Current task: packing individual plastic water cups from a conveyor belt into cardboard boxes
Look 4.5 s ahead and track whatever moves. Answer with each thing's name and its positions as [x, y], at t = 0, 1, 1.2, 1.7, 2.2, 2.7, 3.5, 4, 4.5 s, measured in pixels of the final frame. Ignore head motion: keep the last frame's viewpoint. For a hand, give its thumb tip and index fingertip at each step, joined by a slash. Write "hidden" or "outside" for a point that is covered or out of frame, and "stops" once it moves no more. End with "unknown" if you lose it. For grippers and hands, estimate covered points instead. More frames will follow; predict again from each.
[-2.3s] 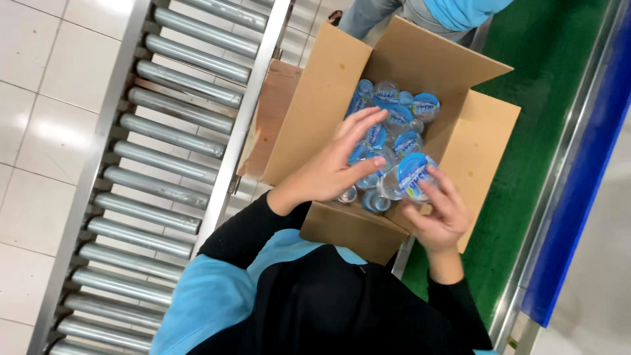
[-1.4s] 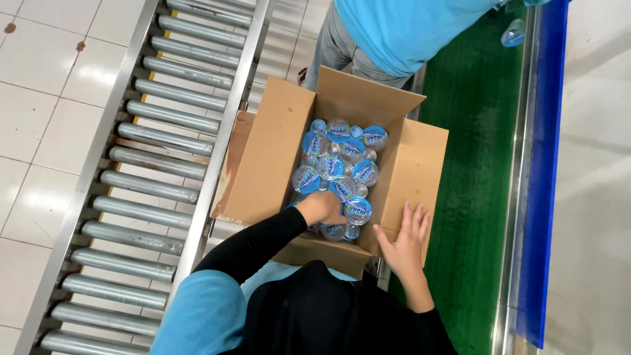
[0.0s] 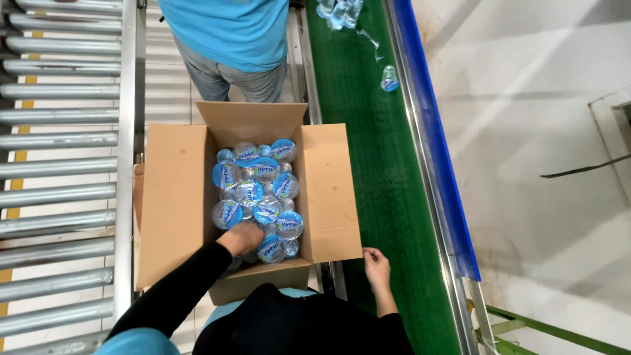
water cup with blue lid: [389, 79] [389, 79] [397, 98] [342, 81] [195, 268] hidden hidden hidden hidden
left hand: [256, 238]/[252, 243] [254, 246]/[242, 231] [255, 246]/[242, 228] [241, 248]/[225, 227] [244, 244]/[235, 242] [257, 250]/[250, 242] [265, 279]/[280, 261] [264, 290]/[267, 258] [260, 279]/[254, 260]
right hand: [365, 251]/[363, 248] [392, 126]/[418, 111] [384, 136]/[399, 131] [462, 142]/[449, 104] [252, 244]/[237, 221] [306, 225]/[316, 194] [333, 249]/[353, 245] unknown

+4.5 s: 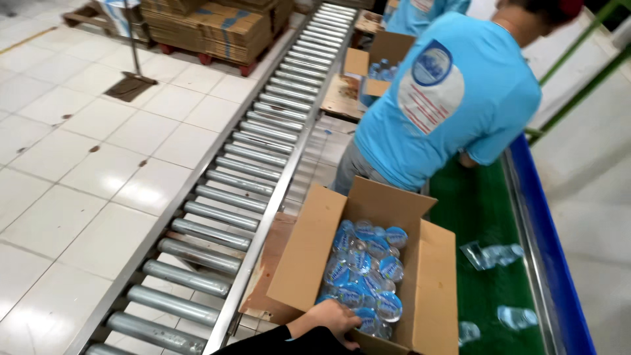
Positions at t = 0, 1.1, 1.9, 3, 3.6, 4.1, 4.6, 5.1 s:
bunch of water cups: [503, 254] [506, 324] [515, 311] [380, 238] stops
water cup with blue lid: [467, 332] outside outside [393, 251] [399, 270] stops
water cup with blue lid: [517, 318] [517, 318] [517, 318] [517, 318] outside outside outside [520, 340]
water cup with blue lid: hidden [498, 173] [498, 173] [498, 173] [498, 173] [498, 173] [474, 291] [374, 239]
left hand: [358, 347]/[355, 327] [485, 339]/[487, 335] [506, 330]/[504, 298] [375, 264]/[371, 246] [470, 257]/[477, 243] [424, 249]/[422, 224] [485, 305]/[491, 298] [384, 248]/[367, 242]

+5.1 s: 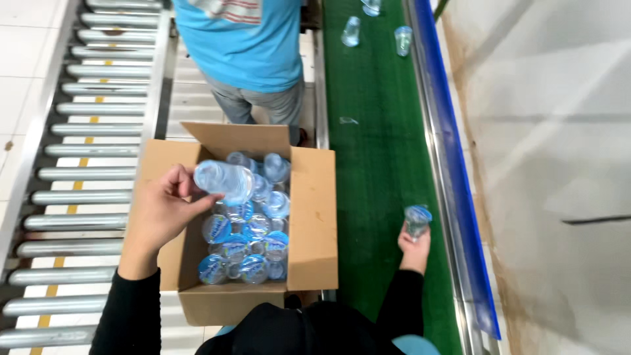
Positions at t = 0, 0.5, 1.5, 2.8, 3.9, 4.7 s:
full cardboard box of water cups: hidden [89, 20] [89, 20] [21, 250] hidden hidden
water cup with blue lid: [417, 221] [261, 207] [271, 203] [271, 203] hidden hidden
bunch of water cups: hidden [158, 161] [158, 161] [158, 161] [382, 209] [431, 184]
water cup with blue lid: [403, 40] [403, 40] [403, 40] [403, 40] [403, 40] [455, 225]
left hand: [212, 198]/[180, 200] [226, 192]/[229, 161] [223, 223]/[183, 194] [133, 177]/[109, 178] [394, 227]/[353, 203] [401, 209]/[405, 190]
right hand: [424, 219]/[418, 219] [251, 221]/[263, 192] [252, 275]/[268, 279] [265, 271]/[270, 270] [396, 292]/[394, 291] [435, 243]/[448, 240]

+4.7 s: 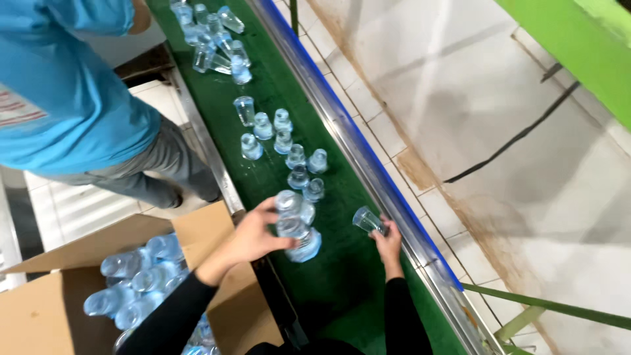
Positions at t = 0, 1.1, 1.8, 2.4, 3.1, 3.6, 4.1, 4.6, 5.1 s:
bunch of water cups: [297, 227] [129, 348] [105, 354] [105, 354] hidden hidden hidden hidden hidden
water cup with blue lid: [369, 221] outside outside hidden hidden hidden hidden hidden hidden
pair of water cups: hidden [246, 279] [246, 279] [246, 279] [347, 261] [22, 318] [90, 271] stops
pair of water cups: hidden hidden hidden [299, 279] [402, 319] [290, 316] [103, 261] [138, 247] [138, 247]
water cup with blue lid: [245, 109] [245, 109] [245, 109] [245, 109] [245, 109] [245, 109] [245, 109] [245, 109] outside
left hand: [298, 248]/[296, 224] [172, 354]/[148, 336] outside [203, 324]/[208, 301] [343, 249]/[345, 253] [104, 297]/outside [102, 296]/[73, 266] [282, 305]/[287, 278] outside/[398, 340]
right hand: [373, 231]/[382, 223] outside [241, 328]/[245, 295] [285, 272]/[309, 261] [383, 326]/[402, 317] [279, 345]/[281, 300] [90, 271]/[117, 222] [331, 297]/[336, 293] outside

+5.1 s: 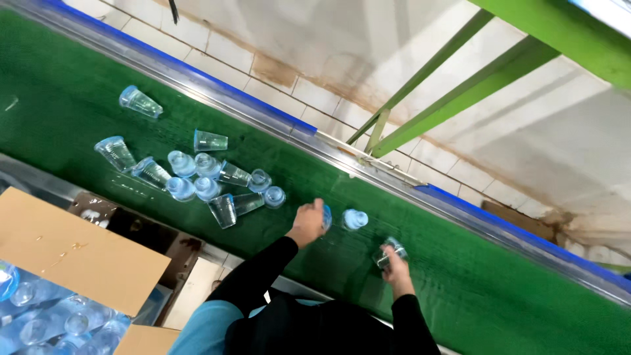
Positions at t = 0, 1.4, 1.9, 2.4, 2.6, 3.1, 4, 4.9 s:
open cardboard box of water cups: [64, 296] [64, 296] [64, 296] [64, 296] [64, 296] [64, 296] [64, 296] [60, 311]
water cup with blue lid: [323, 217] outside hidden hidden hidden outside outside hidden
water cup with blue lid: [390, 253] [2, 310] hidden hidden hidden [68, 298] [68, 298] hidden
water cup with blue lid: [223, 210] [223, 210] [318, 256] [315, 261] [313, 254] [260, 201] outside hidden
water cup with blue lid: [247, 203] [247, 203] [340, 260] [365, 258] [377, 260] [323, 198] outside hidden
left hand: [326, 231]/[318, 206] [44, 325]/[37, 321] [329, 245]/[313, 252] [311, 251]/[310, 251] [321, 256]/[312, 253] [267, 229]/[220, 201] outside outside
right hand: [382, 243]/[388, 253] [45, 332]/[42, 306] [348, 265]/[346, 255] [369, 275]/[362, 246] [381, 276]/[378, 250] [302, 218]/[327, 208] [254, 255]/[238, 236] [67, 321]/[87, 332]

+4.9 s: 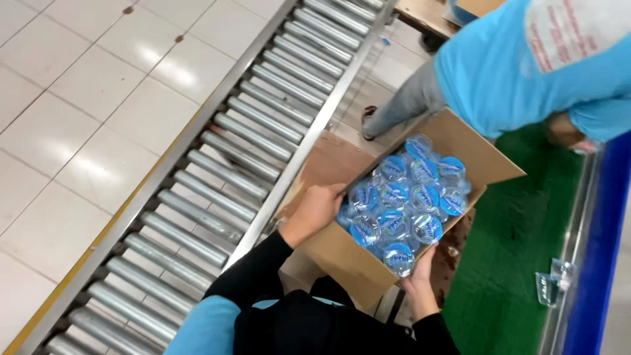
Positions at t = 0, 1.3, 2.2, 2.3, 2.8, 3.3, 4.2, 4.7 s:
white and blue cardboard box: hidden hidden [467, 204] [466, 221] [396, 211] [392, 188] [392, 193] [410, 188]
right hand: [414, 225]/[387, 224] outside [513, 253]/[505, 221] [481, 203]/[475, 165] [478, 253]/[480, 195] [467, 223]/[486, 222] [416, 234]/[434, 217] [374, 239]/[372, 237]

